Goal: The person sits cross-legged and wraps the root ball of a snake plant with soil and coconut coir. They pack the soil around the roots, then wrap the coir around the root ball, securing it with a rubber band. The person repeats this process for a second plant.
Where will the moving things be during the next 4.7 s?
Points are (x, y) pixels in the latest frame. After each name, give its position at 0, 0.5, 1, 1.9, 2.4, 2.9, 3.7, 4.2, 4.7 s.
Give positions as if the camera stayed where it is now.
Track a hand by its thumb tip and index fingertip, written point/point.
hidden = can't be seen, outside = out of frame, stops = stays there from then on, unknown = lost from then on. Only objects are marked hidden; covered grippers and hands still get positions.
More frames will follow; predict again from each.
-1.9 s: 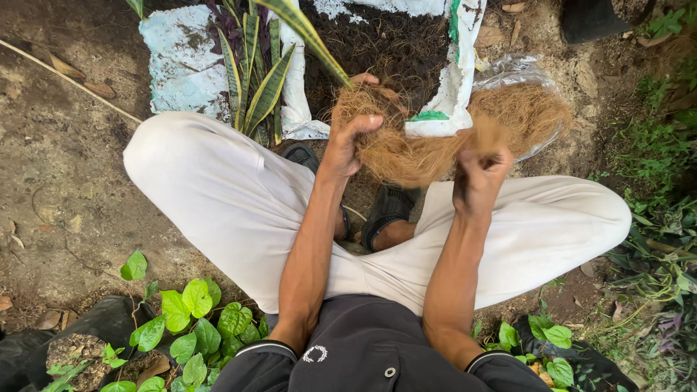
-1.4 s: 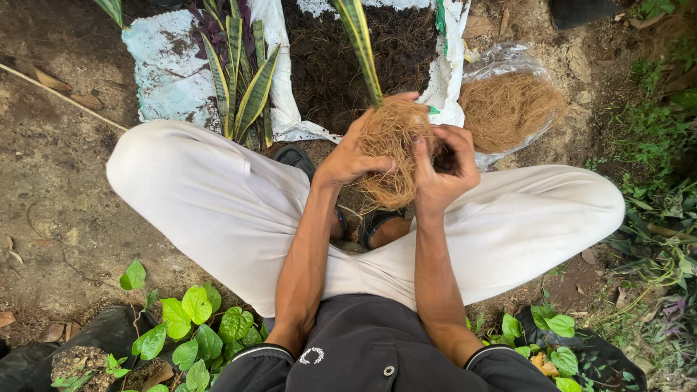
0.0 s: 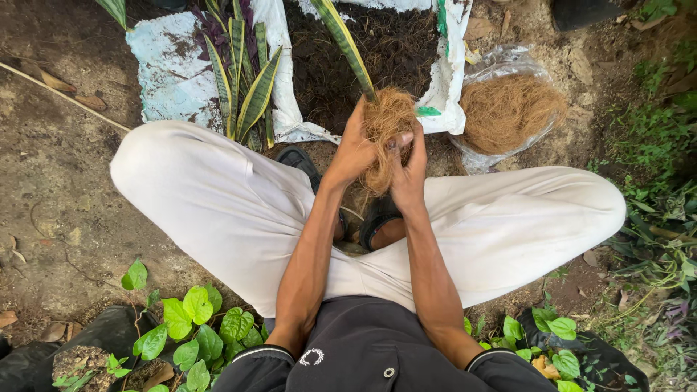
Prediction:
snake plant with coir-wrapped root ball: (386, 122) (399, 121) (376, 132) (407, 118) (410, 126) (384, 133) (372, 141) (367, 138) (349, 128)
tuft of coconut coir: hidden hidden hidden hidden hidden (435, 148) (462, 151) (418, 101) hidden
left hand: (405, 138)/(392, 94) (377, 138)/(386, 92) (375, 107)/(387, 112) (397, 113)/(380, 100) (392, 119)/(369, 100) (371, 124)/(389, 107) (362, 117)/(378, 120) (350, 115)/(367, 112) (327, 105)/(348, 86)
right hand: (388, 138)/(407, 110) (387, 155)/(416, 117) (402, 157)/(407, 131) (408, 138)/(428, 120) (417, 138)/(433, 118) (413, 143)/(391, 135) (479, 145)/(489, 138) (423, 131)/(424, 114) (334, 174)/(361, 124)

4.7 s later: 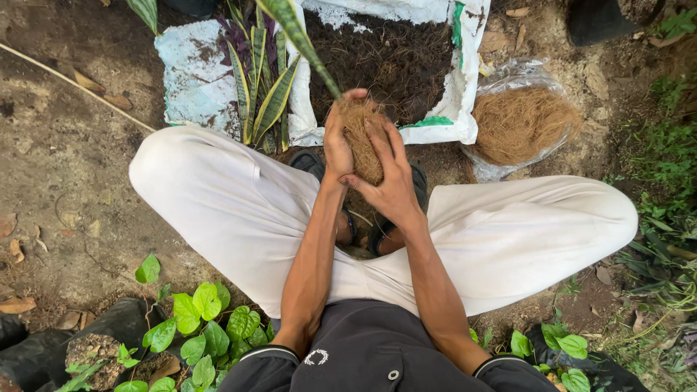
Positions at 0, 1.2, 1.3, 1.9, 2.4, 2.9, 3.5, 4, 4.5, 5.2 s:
snake plant with coir-wrapped root ball: (360, 133) (328, 139) (319, 141) (300, 145) (279, 161) (280, 161) (293, 146) (294, 143) (331, 145) (322, 135)
left hand: (340, 111)/(361, 93) (288, 105)/(315, 114) (268, 108)/(303, 115) (249, 124)/(280, 124) (245, 135)/(267, 132) (264, 151)/(278, 147) (265, 129)/(291, 123) (261, 117)/(283, 115) (311, 121)/(325, 120) (291, 113)/(312, 115)
right hand: (344, 177)/(372, 129) (402, 144)/(384, 125) (351, 165)/(358, 124) (331, 158)/(340, 107) (304, 166)/(303, 128) (309, 149)/(301, 130) (313, 154)/(317, 122) (341, 147)/(339, 112) (355, 145)/(348, 126) (333, 160)/(342, 157)

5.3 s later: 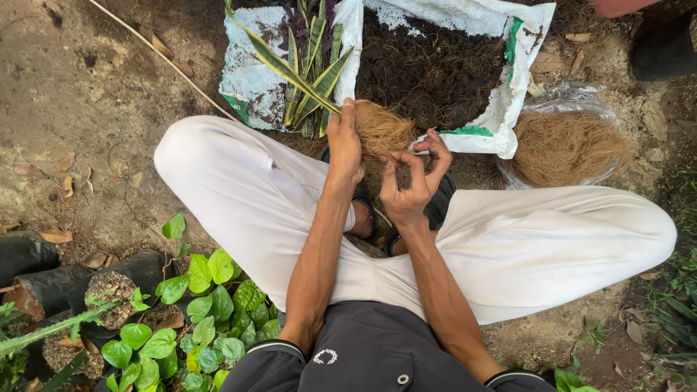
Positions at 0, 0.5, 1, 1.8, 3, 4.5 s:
snake plant with coir-wrapped root ball: (376, 127) (366, 129) (392, 129) (418, 129) (397, 141) (371, 135)
left hand: (347, 100)/(366, 104) (327, 107)/(345, 106) (376, 104)/(393, 105) (372, 97)/(357, 94) (387, 100)/(412, 122) (341, 94)/(358, 100)
right hand: (387, 160)/(397, 158) (393, 171)/(416, 157) (423, 137)/(414, 119) (458, 140)/(440, 127) (423, 147)/(421, 126) (361, 176)/(409, 121)

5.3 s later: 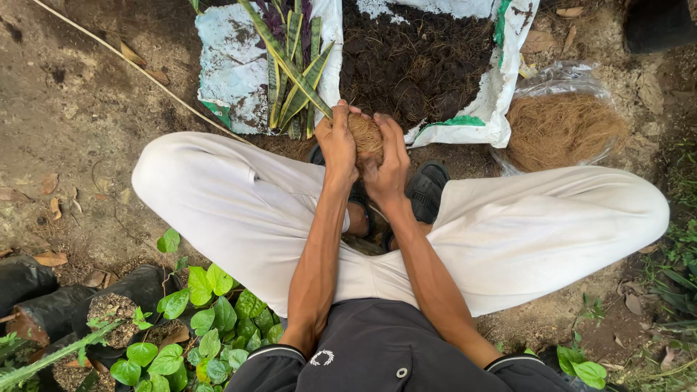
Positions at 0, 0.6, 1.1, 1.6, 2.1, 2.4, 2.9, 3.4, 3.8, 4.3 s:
snake plant with coir-wrapped root ball: (360, 136) (384, 143) (389, 138) (366, 136) (370, 140) (371, 138) (381, 147) (347, 133) (365, 136) (388, 143)
left hand: (340, 102)/(355, 113) (363, 106)/(387, 116) (378, 110)/(392, 117) (340, 96)/(354, 106) (348, 106)/(360, 115) (356, 109)/(366, 116) (376, 116)/(384, 122) (315, 110)/(326, 111) (343, 105)/(357, 114) (375, 112)/(381, 122)
right hand: (358, 155)/(376, 120) (420, 131)/(394, 128) (401, 152)/(405, 132) (365, 172)/(411, 133) (413, 134)/(396, 122) (372, 146)/(383, 124) (416, 128)/(391, 127) (383, 162)/(381, 132) (349, 168)/(374, 107) (426, 131)/(409, 125)

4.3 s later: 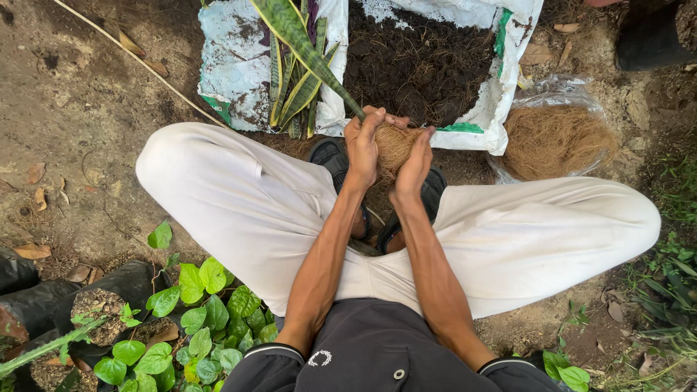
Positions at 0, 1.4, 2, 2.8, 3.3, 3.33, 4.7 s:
snake plant with coir-wrapped root ball: (391, 144) (418, 154) (495, 40) outside outside outside outside
short yellow-edged snake plant cutting: (305, 89) (305, 89) (305, 89) (305, 89) (305, 89) (305, 89) (322, 55)
left hand: (380, 113)/(386, 123) (411, 127)/(417, 130) (438, 62)/(413, 39) outside outside outside (332, 84)/(314, 85)
right hand: (429, 133)/(412, 128) (414, 135)/(388, 141) (483, 68)/(454, 62) outside outside outside (443, 110)/(454, 93)

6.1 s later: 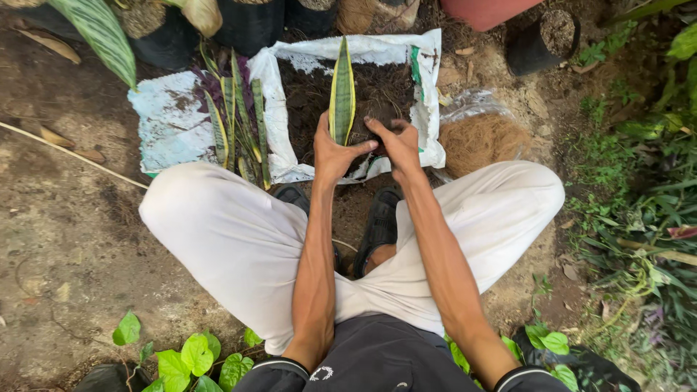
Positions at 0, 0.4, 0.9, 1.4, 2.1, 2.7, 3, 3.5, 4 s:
short yellow-edged snake plant cutting: (342, 96) (343, 97) (311, 102) (296, 115) (307, 101) (305, 104) (289, 100) (234, 128) (235, 136)
clump of dark soil: (376, 128) (375, 133) (367, 133) (366, 144) (369, 135) (368, 134) (374, 131) (364, 129) (360, 128)
left hand: (378, 145)/(347, 110) (371, 145)/(344, 118) (348, 132)/(326, 120) (329, 127)/(316, 133) (324, 134)/(311, 117) (322, 122)/(327, 123) (312, 135)/(306, 132) (259, 168)/(244, 166) (266, 155)/(255, 159)
right hand: (370, 123)/(382, 124) (372, 126)/(377, 116) (358, 130)/(368, 118) (364, 132)/(367, 125) (361, 128)/(361, 132) (355, 133)/(362, 125) (358, 124)/(363, 128) (352, 132)/(352, 124) (344, 131)/(351, 124)

